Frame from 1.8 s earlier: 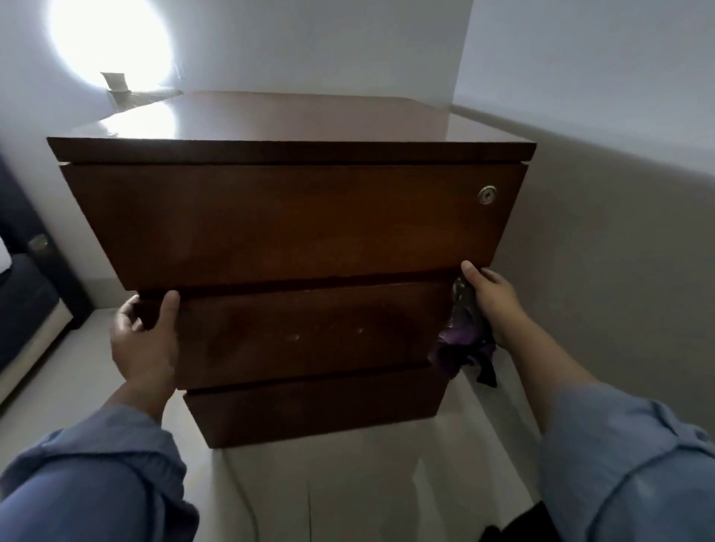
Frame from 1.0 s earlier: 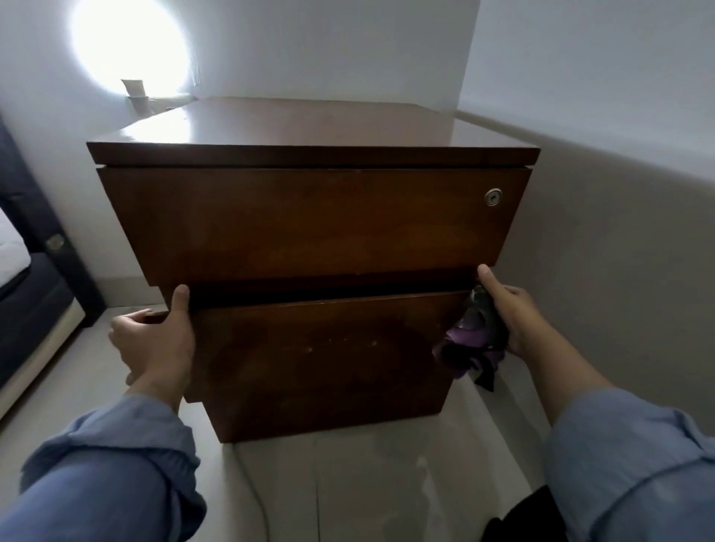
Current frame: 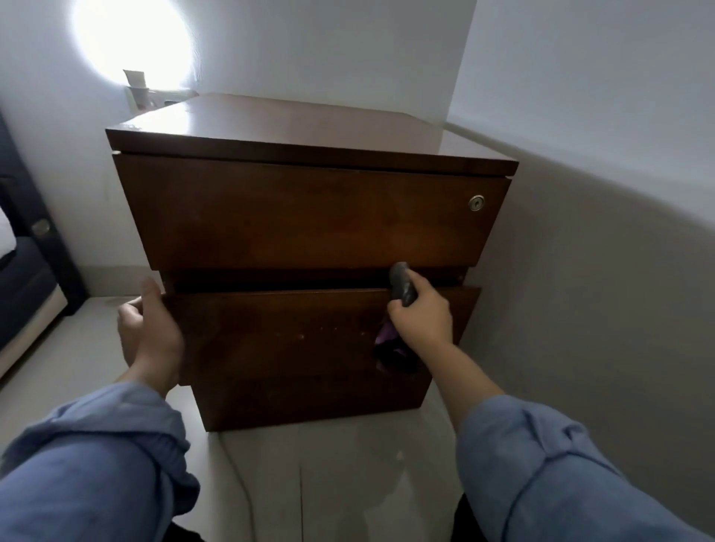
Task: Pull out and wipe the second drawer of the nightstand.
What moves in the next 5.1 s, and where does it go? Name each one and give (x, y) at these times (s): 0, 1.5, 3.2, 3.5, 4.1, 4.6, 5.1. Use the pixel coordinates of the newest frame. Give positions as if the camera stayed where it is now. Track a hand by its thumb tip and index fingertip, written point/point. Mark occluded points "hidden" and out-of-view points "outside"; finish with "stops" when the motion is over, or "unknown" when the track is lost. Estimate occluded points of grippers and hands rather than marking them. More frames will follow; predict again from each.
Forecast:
dark grey and purple rag: (395, 318) (378, 338) (418, 287) (422, 288) (420, 306) (419, 322) (336, 338)
brown wooden drawer: (320, 338) (316, 320) stops
left hand: (136, 277)/(151, 296) (267, 341)/(282, 304) (284, 369)/(292, 307) (292, 359)/(295, 300) (292, 364)/(295, 301) (283, 366)/(290, 303) (246, 361)/(257, 300)
right hand: (394, 300)/(408, 267) (400, 309)/(406, 296) (432, 290)/(473, 282) (427, 291)/(474, 279) unknown

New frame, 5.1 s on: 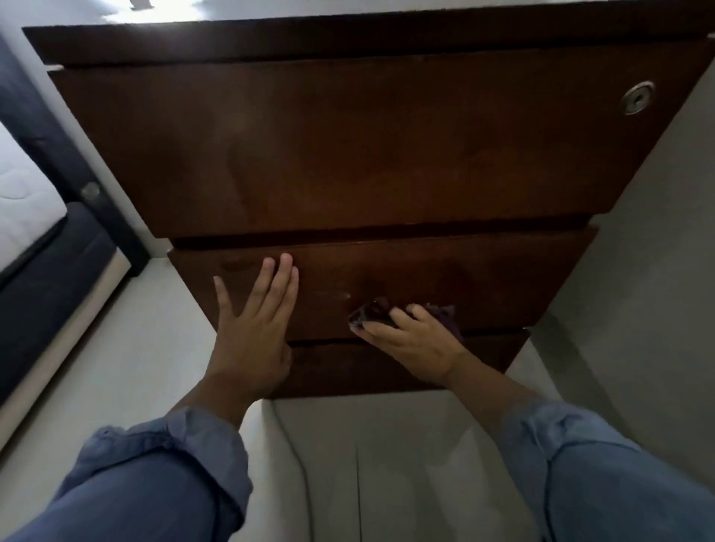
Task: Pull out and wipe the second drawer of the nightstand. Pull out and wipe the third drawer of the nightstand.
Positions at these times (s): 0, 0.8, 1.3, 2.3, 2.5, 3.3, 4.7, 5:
dark grey and purple rag: (391, 314) (354, 331) (288, 295) (244, 325) (261, 348) (521, 383) (515, 406) (510, 373)
brown wooden drawer: (366, 370) (366, 370) (366, 370) (366, 370) (366, 370) (364, 365) (372, 386) (369, 385)
left hand: (282, 344)/(290, 271) (247, 346)/(229, 278) (190, 324)/(190, 290) (207, 363)/(217, 342) (233, 353)/(242, 341) (248, 343)/(231, 354) (247, 356)/(228, 366) (243, 354)/(229, 366)
right hand: (395, 339)/(359, 321) (359, 355)/(329, 342) (297, 318)/(263, 304) (260, 347)/(228, 333) (297, 386)/(258, 361) (493, 323)/(518, 327) (514, 371)/(514, 375) (526, 350)/(533, 329)

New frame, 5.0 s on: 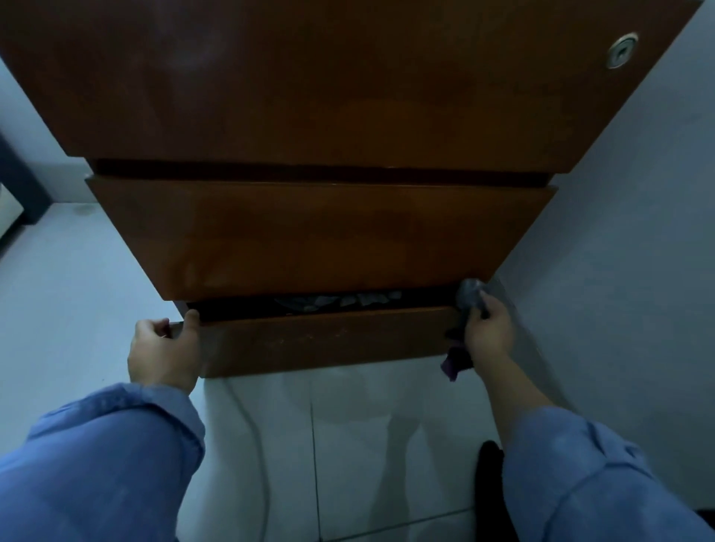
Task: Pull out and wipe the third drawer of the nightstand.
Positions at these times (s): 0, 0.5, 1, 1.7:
dark grey and purple rag: (464, 326) (359, 336) (188, 355) (407, 388)
left hand: (189, 310)/(170, 324) (150, 306)/(179, 331) (116, 308)/(174, 320) (314, 395)/(329, 337)
right hand: (480, 305)/(486, 286) (346, 347)/(371, 297) (199, 379)/(189, 314) (422, 367)/(413, 362)

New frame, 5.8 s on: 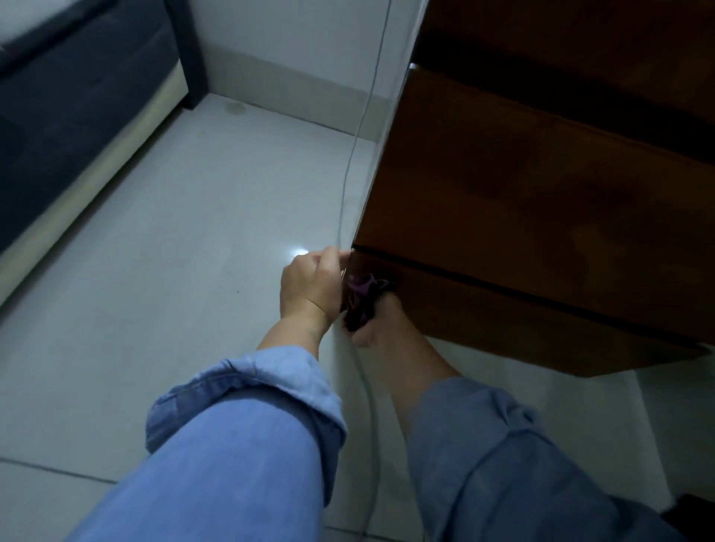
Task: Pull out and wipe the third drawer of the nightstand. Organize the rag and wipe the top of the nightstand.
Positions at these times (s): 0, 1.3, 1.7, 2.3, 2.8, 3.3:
dark grey and purple rag: (364, 297) (281, 302) (365, 251) hidden hidden hidden
left hand: (332, 253)/(361, 258) (257, 224)/(281, 265) (371, 126)/(360, 117) unknown
right hand: (365, 286)/(350, 284) (276, 266)/(270, 246) (436, 216)/(441, 126) unknown

